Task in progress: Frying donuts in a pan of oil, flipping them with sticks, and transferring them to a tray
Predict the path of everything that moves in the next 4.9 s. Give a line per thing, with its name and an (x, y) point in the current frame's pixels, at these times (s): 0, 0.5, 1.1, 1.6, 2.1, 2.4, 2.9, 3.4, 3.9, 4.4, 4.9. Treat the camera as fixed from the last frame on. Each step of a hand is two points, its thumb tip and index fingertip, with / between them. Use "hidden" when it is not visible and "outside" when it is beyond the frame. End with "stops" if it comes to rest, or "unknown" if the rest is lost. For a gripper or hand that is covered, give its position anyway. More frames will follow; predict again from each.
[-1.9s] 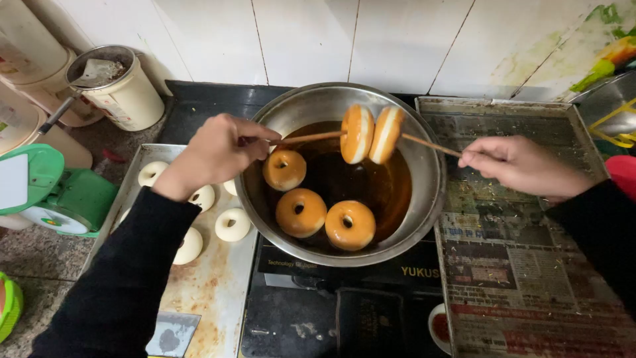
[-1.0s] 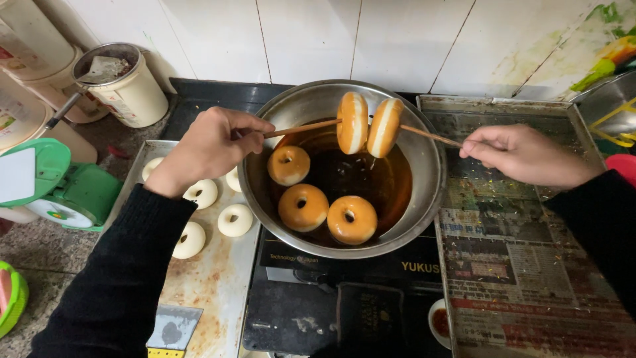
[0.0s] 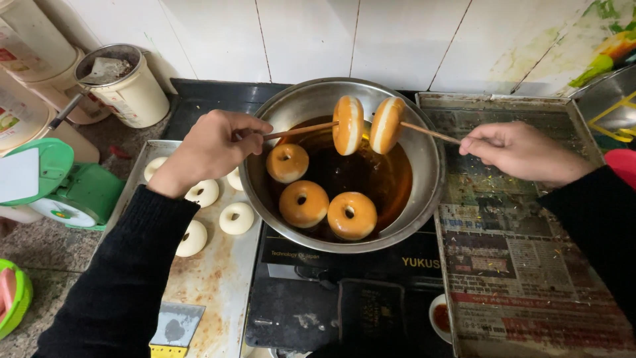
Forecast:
golden fried donut: (347, 125) (344, 126) (350, 127) (354, 124) (344, 135) (342, 90) (346, 99) (345, 119) (343, 133) (346, 145) (349, 142)
golden fried donut: (387, 125) (386, 129) (387, 132) (386, 122) (377, 135) (380, 104) (381, 103) (386, 115) (382, 134) (386, 144) (392, 130)
wooden chopstick: (299, 130) (298, 130) (308, 136) (316, 138) (312, 146) (304, 110) (308, 117) (313, 131) (311, 142) (318, 154) (330, 159)
wooden chopstick: (430, 132) (429, 136) (431, 139) (429, 129) (417, 140) (427, 108) (424, 110) (423, 123) (416, 140) (419, 147) (431, 139)
left hand: (258, 143)/(273, 133) (255, 142)/(271, 134) (266, 152)/(281, 143) (276, 160)/(297, 153) (278, 165)/(292, 157) (264, 140)/(277, 128) (270, 142)/(289, 130) (279, 151)/(295, 139) (282, 157)/(295, 145) (288, 171)/(297, 161) (306, 188)/(310, 171)
right hand: (468, 147)/(460, 154) (467, 148)/(458, 157) (467, 153)/(459, 160) (469, 148)/(460, 150) (449, 152)/(443, 156) (467, 123)/(459, 129) (462, 127)/(451, 132) (458, 140)/(447, 143) (441, 153)/(435, 163) (449, 150)/(442, 160) (458, 149)/(450, 159)

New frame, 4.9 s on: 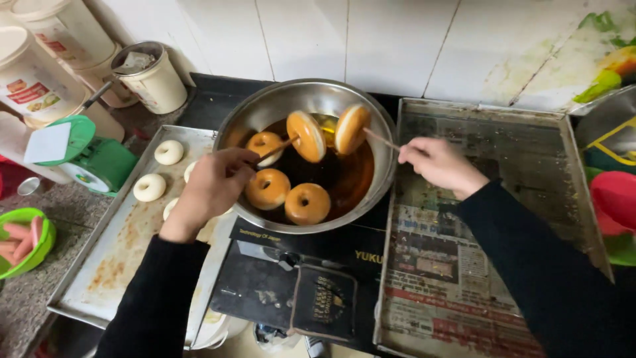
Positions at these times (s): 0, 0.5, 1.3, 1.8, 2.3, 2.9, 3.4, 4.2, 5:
golden fried donut: (306, 136) (432, 147) (426, 138) (440, 135) (429, 133) stops
golden fried donut: (351, 129) (491, 147) (488, 152) (478, 147) (481, 142) stops
golden fried donut: (267, 189) (267, 189) (267, 189) (267, 189) (267, 189) (267, 189) (265, 189) (283, 185) (291, 192)
golden fried donut: (307, 204) (307, 204) (307, 204) (307, 204) (307, 204) (307, 204) (304, 203) (322, 196) (326, 194)
wooden chopstick: (277, 149) (418, 163) hidden hidden (398, 114) (263, 158) (230, 176) (250, 173) (264, 182)
wooden chopstick: (383, 140) (522, 166) (520, 164) (503, 146) (501, 137) (357, 163) (325, 197) (337, 190) (338, 188)
left hand: (250, 172)/(260, 158) (393, 217)/(403, 173) (423, 141)/(423, 146) (432, 134)/(432, 138) (373, 139)/(371, 145) (211, 166)/(228, 163) (185, 163)/(193, 176) (223, 159)/(214, 174) (235, 174)/(238, 180)
right hand: (406, 152)/(401, 161) (547, 187)/(536, 194) (534, 173)/(528, 177) (529, 148)/(524, 153) (537, 135)/(528, 140) (393, 162)/(402, 170) (356, 188)/(354, 198) (370, 180)/(372, 194) (358, 179)/(368, 192)

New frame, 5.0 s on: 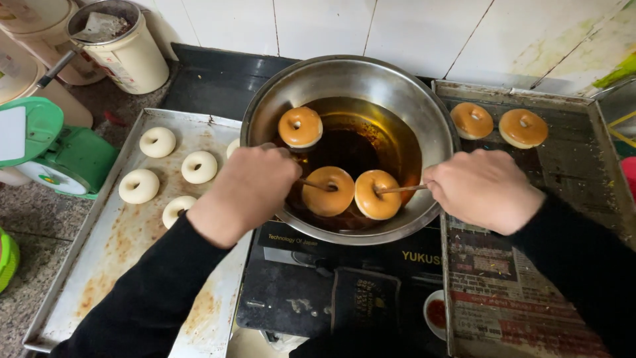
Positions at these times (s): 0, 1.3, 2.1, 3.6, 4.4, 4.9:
golden fried donut: (328, 191) (345, 138) (343, 139) (341, 143) (341, 132) (336, 106)
golden fried donut: (378, 194) (387, 136) (386, 141) (385, 146) (381, 131) (388, 112)
wooden chopstick: (314, 185) (290, 143) (291, 144) (292, 150) (287, 147) (281, 126)
wooden chopstick: (402, 189) (434, 152) (433, 156) (430, 160) (433, 146) (438, 127)
left hand: (280, 177)/(282, 184) (241, 155)/(257, 146) (242, 155)/(255, 147) (246, 162)/(258, 154) (238, 167)/(252, 160) (238, 153)/(249, 142)
right hand: (432, 180)/(438, 193) (469, 171)/(462, 179) (468, 174)/(467, 188) (466, 177)/(468, 196) (476, 173)/(464, 170) (476, 147)/(473, 162)

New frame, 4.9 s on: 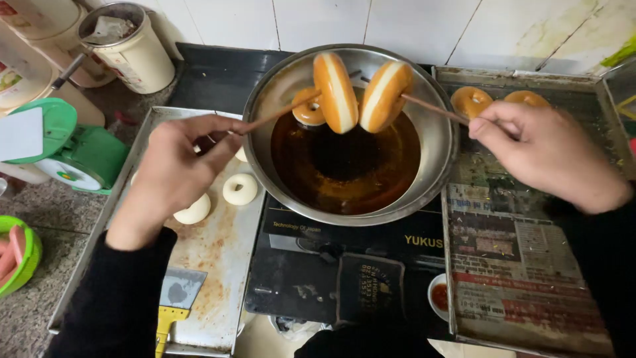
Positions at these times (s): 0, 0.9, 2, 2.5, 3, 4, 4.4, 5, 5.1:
golden fried donut: (335, 92) (346, 94) (372, 134) (392, 123) (524, 189) (487, 147) (499, 146) (493, 144) (493, 144)
golden fried donut: (386, 96) (395, 92) (403, 124) (408, 107) (571, 137) (577, 126) (573, 120) (584, 112) (585, 112)
wooden chopstick: (280, 111) (296, 118) (343, 156) (369, 155) (511, 208) (510, 159) (510, 141) (485, 125) (447, 119)
wooden chopstick: (435, 108) (443, 104) (453, 126) (464, 121) (614, 161) (609, 134) (607, 118) (627, 100) outside
left hand: (239, 139)/(250, 129) (256, 147)/(264, 137) (318, 189)/(322, 174) (343, 197)/(344, 176) (484, 254)/(489, 222) (471, 152)/(479, 165) (500, 142)/(488, 171) (444, 164)/(449, 158) (410, 153)/(415, 140)
right hand: (473, 126)/(472, 142) (485, 119)/(480, 129) (487, 137)/(480, 146) (495, 135)/(483, 142) outside/(635, 196) outside/(632, 159) outside outside outside

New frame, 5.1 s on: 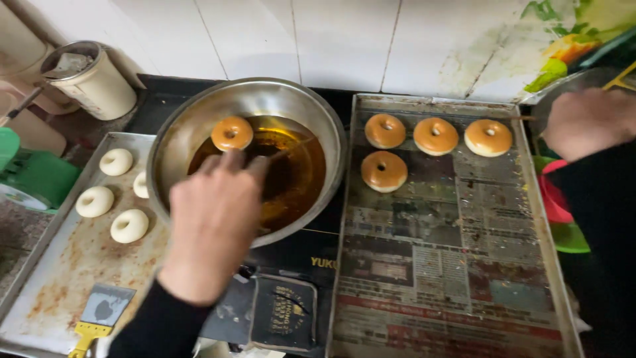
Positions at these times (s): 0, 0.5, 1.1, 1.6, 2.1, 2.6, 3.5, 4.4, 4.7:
golden fried donut: (232, 134) (232, 134) (230, 140) (239, 156) (239, 152) (234, 134) (236, 141) (259, 159) (244, 135)
wooden chopstick: (288, 149) (192, 136) (204, 142) (215, 155) (190, 158) (182, 149) (184, 156) (217, 177) (198, 160)
wooden chopstick: (527, 118) (314, 119) (275, 144) (272, 159) (261, 144) (262, 134) (262, 139) (292, 153) (287, 128)
left hand: (246, 180)/(261, 168) (150, 143)/(160, 148) (171, 141)/(177, 149) (184, 154)/(189, 160) (151, 178)/(172, 165) (143, 176)/(160, 160) (145, 180)/(163, 163) (179, 204)/(196, 188) (158, 198)/(174, 175)
right hand: (552, 135)/(563, 130) (345, 117)/(350, 133) (302, 144)/(308, 148) (295, 156)/(302, 162) (287, 145)/(293, 148) (283, 140)/(288, 141) (280, 144)/(289, 148) (313, 154)/(318, 157) (316, 132)/(314, 135)

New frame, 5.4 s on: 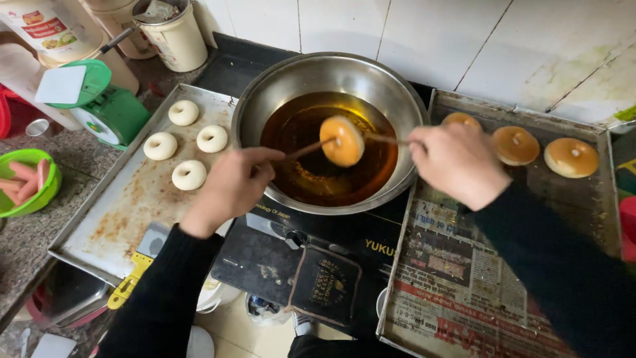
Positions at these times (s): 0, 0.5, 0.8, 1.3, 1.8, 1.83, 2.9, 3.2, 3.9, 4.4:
golden fried donut: (342, 141) (344, 147) (348, 107) (356, 114) (359, 119) (357, 128) (490, 163) (513, 210) (523, 192) (517, 189)
wooden chopstick: (306, 150) (309, 154) (304, 125) (316, 130) (318, 135) (318, 144) (438, 187) (481, 224) (519, 185) (513, 183)
wooden chopstick: (388, 140) (389, 145) (403, 110) (410, 117) (410, 122) (406, 131) (548, 168) (577, 235) (562, 243) (547, 262)
left hand: (267, 170)/(284, 159) (268, 171)/(285, 159) (265, 156)/(282, 138) (277, 158)/(293, 141) (278, 165)/(294, 147) (279, 170)/(294, 154) (400, 220)/(412, 203) (434, 254)/(455, 233) (487, 178)/(488, 204) (490, 173)/(491, 186)
right hand: (413, 142)/(405, 153) (416, 154)/(411, 157) (422, 149)/(415, 151) (423, 154)/(416, 157) (444, 137)/(432, 135) (437, 144)/(426, 145) (590, 206)/(579, 196) (619, 282)/(611, 269) (602, 287)/(589, 273) (574, 303)/(565, 286)

